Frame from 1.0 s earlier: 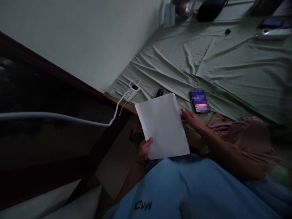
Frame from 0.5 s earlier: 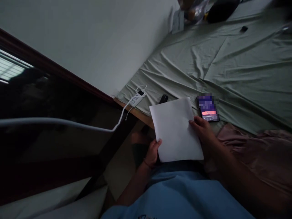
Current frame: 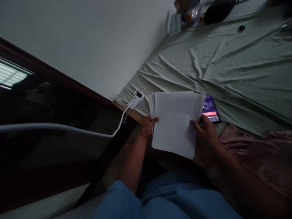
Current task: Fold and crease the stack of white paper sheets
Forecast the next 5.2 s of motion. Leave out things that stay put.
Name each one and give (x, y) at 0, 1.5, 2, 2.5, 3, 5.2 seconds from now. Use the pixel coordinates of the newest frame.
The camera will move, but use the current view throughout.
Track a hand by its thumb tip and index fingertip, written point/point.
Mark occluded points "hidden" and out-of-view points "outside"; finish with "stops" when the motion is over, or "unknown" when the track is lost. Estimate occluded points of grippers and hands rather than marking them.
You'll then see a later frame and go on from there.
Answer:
stack of white paper sheets: (176, 123) (183, 125) (184, 126) (182, 126) (182, 126) (180, 136)
right hand: (193, 121)/(194, 120) (205, 118)/(205, 121) (201, 118)/(201, 120) (199, 120)/(200, 121) (201, 119)/(201, 121) (194, 123)/(192, 122)

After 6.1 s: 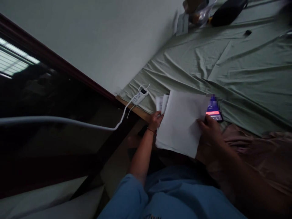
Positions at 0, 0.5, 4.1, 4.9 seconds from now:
stack of white paper sheets: (182, 123) (182, 123) (180, 127) (175, 130)
right hand: (198, 120)/(197, 119) (200, 118)/(201, 119) (196, 119)/(197, 117) (189, 127)/(187, 126)

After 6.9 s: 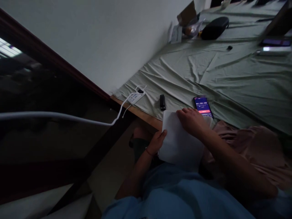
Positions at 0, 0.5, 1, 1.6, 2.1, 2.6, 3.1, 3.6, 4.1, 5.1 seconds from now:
stack of white paper sheets: (183, 141) (183, 141) (183, 141) (182, 140) (178, 141) (178, 139) (177, 140) stops
left hand: (167, 130)/(169, 137) (171, 132)/(171, 136) (171, 131)/(168, 138) (171, 133)/(170, 137) (167, 131)/(169, 134) (167, 130)/(169, 130) (165, 130)/(167, 133) (166, 131)/(166, 136) stops
right hand: (179, 116)/(179, 118) (175, 115)/(171, 109) (175, 114)/(170, 109) (171, 115)/(170, 115) (166, 115)/(167, 117) (163, 114)/(159, 111) (163, 113)/(160, 112) (159, 115)/(157, 114) (162, 113)/(162, 115) (163, 113)/(163, 115)

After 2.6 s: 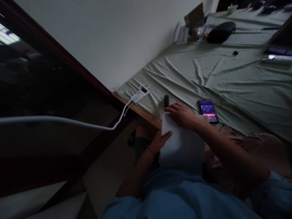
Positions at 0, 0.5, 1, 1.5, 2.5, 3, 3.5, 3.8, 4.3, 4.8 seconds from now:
left hand: (172, 131)/(173, 132) (170, 131)/(171, 135) (171, 132)/(170, 138) (173, 133)/(171, 138) (173, 133)/(171, 138) (170, 132)/(171, 137) (172, 137)/(173, 139) (170, 141)/(171, 146) (167, 140)/(171, 144) (165, 136)/(171, 141)
right hand: (169, 115)/(165, 112) (169, 113)/(166, 112) (166, 116)/(163, 115) (169, 114)/(169, 116) (170, 114)/(169, 116) (167, 115)/(167, 117) (170, 114)/(172, 117) (170, 115)/(167, 117) (171, 113)/(173, 116) (171, 110)/(171, 112)

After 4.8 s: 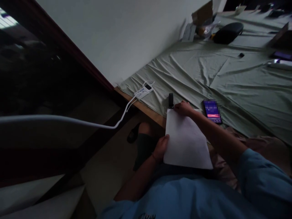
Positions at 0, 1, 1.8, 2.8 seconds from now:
stack of white paper sheets: (186, 139) (186, 134) (173, 131) (184, 130)
left hand: (170, 135)/(174, 140) (170, 132)/(172, 137) (160, 141)/(162, 142) (167, 133)/(165, 137)
right hand: (175, 109)/(175, 111) (176, 107)/(168, 105) (197, 124)/(190, 123) (199, 127)/(203, 132)

